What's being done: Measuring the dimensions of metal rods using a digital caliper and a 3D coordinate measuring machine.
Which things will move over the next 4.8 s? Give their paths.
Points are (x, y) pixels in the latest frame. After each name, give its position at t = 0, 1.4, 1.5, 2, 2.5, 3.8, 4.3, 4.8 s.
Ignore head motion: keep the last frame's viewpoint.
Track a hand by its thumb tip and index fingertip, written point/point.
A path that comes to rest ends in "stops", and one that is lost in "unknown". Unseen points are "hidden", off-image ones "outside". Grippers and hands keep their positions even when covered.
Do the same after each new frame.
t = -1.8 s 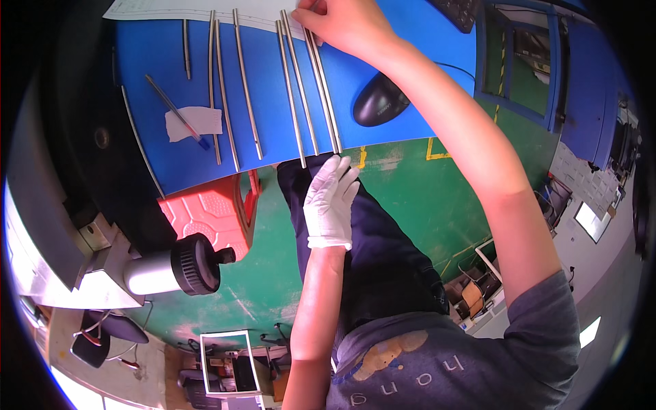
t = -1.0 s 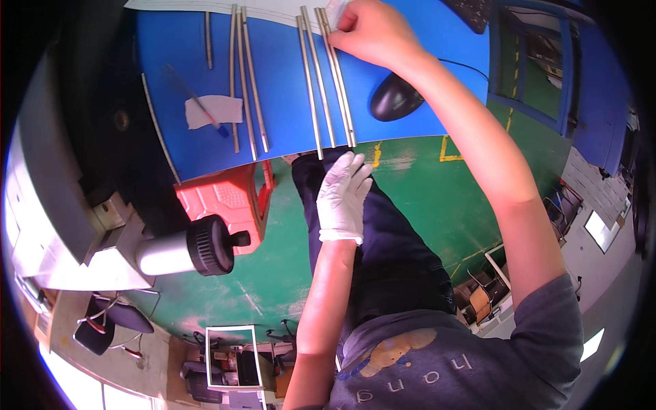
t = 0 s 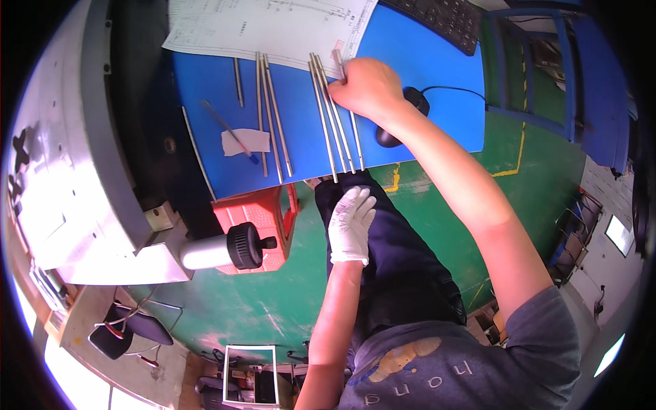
metal rod: (351, 110) (425, 59) (424, 57) (430, 31) (430, 31) (430, 31) (423, 36) (426, 58)
metal rod: (324, 121) (324, 121) (313, 99) (289, 106) (326, 125) (294, 93) (274, 89) (276, 94)
left hand: (350, 199)/(355, 189) (319, 127)/(306, 124) (321, 118)/(308, 120) (312, 124)/(303, 125) (319, 124)/(334, 114) (282, 115)/(259, 110) (267, 112)/(243, 115) (268, 112)/(250, 117)
right hand: (342, 87)/(352, 88) (459, 71)/(455, 72) (458, 70)/(453, 70) (447, 58)/(439, 59) (452, 83)/(440, 78) (387, 152)/(384, 143) (466, 69)/(468, 66) (457, 99)/(457, 95)

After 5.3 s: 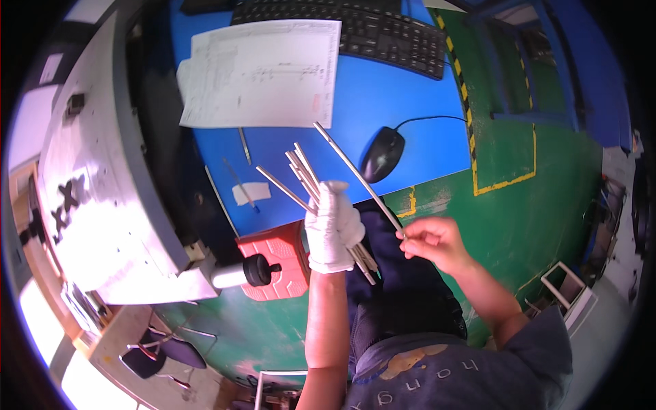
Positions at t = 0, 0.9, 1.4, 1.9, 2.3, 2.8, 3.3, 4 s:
metal rod: (361, 179) (329, 240) (314, 254) (310, 264) (330, 260) (339, 256) (343, 258) (266, 312)
metal rod: (299, 201) (283, 271) (270, 291) (266, 307) (280, 315) (292, 315) (295, 314) (260, 324)
bundle of metal rods: (331, 213) (294, 276) (274, 295) (264, 308) (278, 312) (290, 308) (296, 306) (267, 329)
left hand: (320, 188)/(342, 187) (303, 260)/(326, 227) (288, 284)/(306, 248) (284, 303)/(296, 262) (302, 307)/(306, 278) (313, 301)/(315, 273) (319, 299)/(317, 271) (257, 312)/(254, 286)
right hand: (408, 245)/(402, 234) (406, 293)/(399, 278) (393, 301)/(385, 289) (376, 295)/(365, 288) (372, 280)/(361, 275) (371, 274)/(361, 269) (371, 274)/(362, 269) (354, 324)/(338, 317)

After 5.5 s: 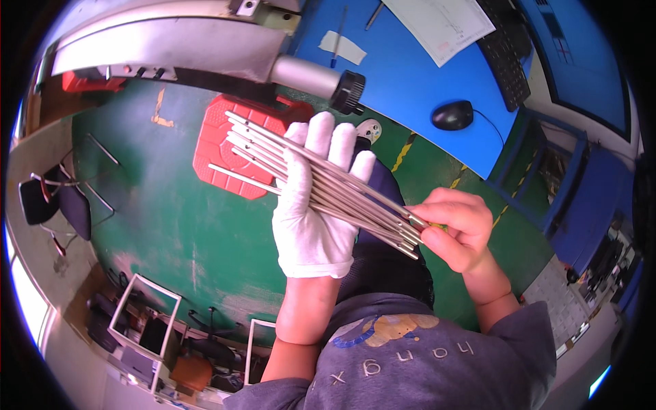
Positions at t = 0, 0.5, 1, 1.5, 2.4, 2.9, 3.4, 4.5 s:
metal rod: (328, 164) (320, 170) (302, 174) (291, 181) (300, 180) (313, 162) (363, 164) (322, 32)
metal rod: (277, 191) (260, 204) (229, 233) (226, 248) (240, 229) (249, 220) (244, 207) hidden
bundle of metal rods: (324, 190) (300, 200) (252, 225) (243, 237) (268, 218) (267, 207) (278, 205) (262, 227)
left hand: (281, 161)/(295, 124) (252, 180)/(267, 140) (222, 213)/(227, 173) (214, 229)/(216, 192) (232, 209)/(236, 177) (248, 194)/(257, 168) (249, 188)/(259, 178) (240, 188)/(246, 226)
right hand: (425, 232)/(412, 212) (408, 243)/(392, 217) (374, 248)/(349, 229) (357, 232)/(345, 224) (381, 178)/(391, 213) (389, 185)/(400, 203) (443, 214)/(429, 222) (280, 96)/(281, 98)

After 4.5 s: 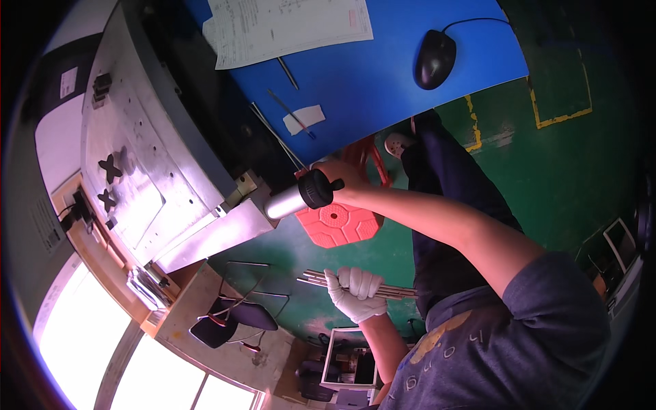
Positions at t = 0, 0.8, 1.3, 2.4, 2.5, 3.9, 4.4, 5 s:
metal rod: (279, 135) (294, 124) (288, 130) stops
bundle of metal rods: (357, 285) (363, 279) (353, 274) (344, 259) (349, 257) (316, 34) (306, 19) (307, 15)
left hand: (327, 272)/(346, 290) (335, 266)/(350, 284) (334, 268)/(344, 267) (348, 244)/(344, 226) (350, 242)/(347, 227) (308, 33)/(312, 37) (302, 32)/(297, 44) (271, 42)/(288, 51)
right hand: (314, 182)/(318, 179) (306, 171)/(307, 177) (308, 186)/(307, 188) (408, 245)/(412, 240) (410, 241)/(411, 236) (508, 117)/(493, 113) (505, 100)/(495, 97) (493, 126)/(485, 123)

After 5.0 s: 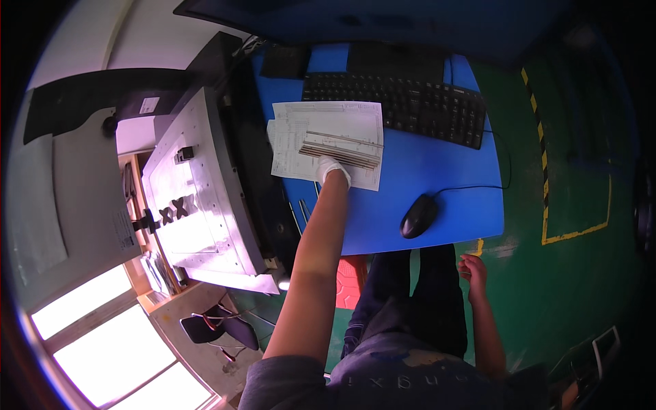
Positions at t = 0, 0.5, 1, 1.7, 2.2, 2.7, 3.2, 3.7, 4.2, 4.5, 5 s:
metal rod: (344, 138) (344, 138) (344, 138) (344, 138) (344, 138) (344, 138) (344, 138) (342, 130) (353, 126) (339, 116) (177, 233)
red plastic stool: (348, 281) (348, 281) (348, 281) (356, 262) (359, 247) (314, 261) (314, 261) hidden hidden hidden hidden
left hand: (317, 149)/(329, 156) (329, 158)/(335, 156) (338, 150)/(334, 151) (337, 152)/(334, 152) (231, 251)/(238, 241) (178, 277)/(180, 272) (187, 261)/(186, 256) (189, 267)/(191, 262) (196, 263)/(196, 263) (193, 266)/(191, 265) (157, 253)/(164, 240)
right hand: (467, 261)/(463, 256) (400, 280)/(426, 266) (383, 306)/(406, 286) (347, 276)/(357, 265) (344, 248)/(352, 239) (381, 247)/(398, 234) (405, 246)/(409, 242) (399, 143)/(401, 139) (403, 132)/(405, 129) (396, 128)/(397, 134) (183, 235)/(188, 232)

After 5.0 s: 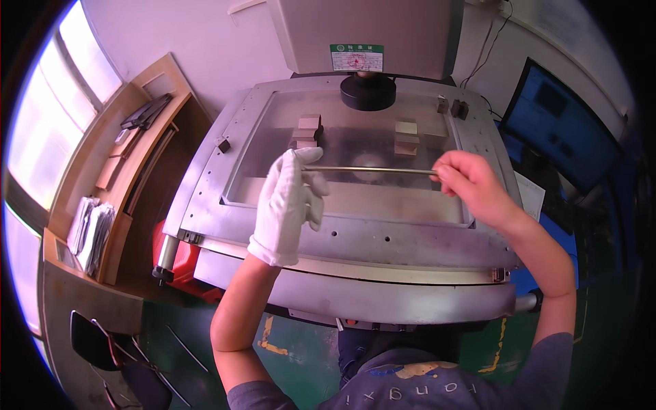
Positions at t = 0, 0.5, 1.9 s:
metal rod: (369, 169) (316, 127) (302, 131)
left hand: (291, 155)/(316, 156) (271, 115)/(274, 120) (238, 112)/(228, 104)
right hand: (439, 171)/(435, 178) (380, 140)/(372, 134) (570, 258)/(576, 274)

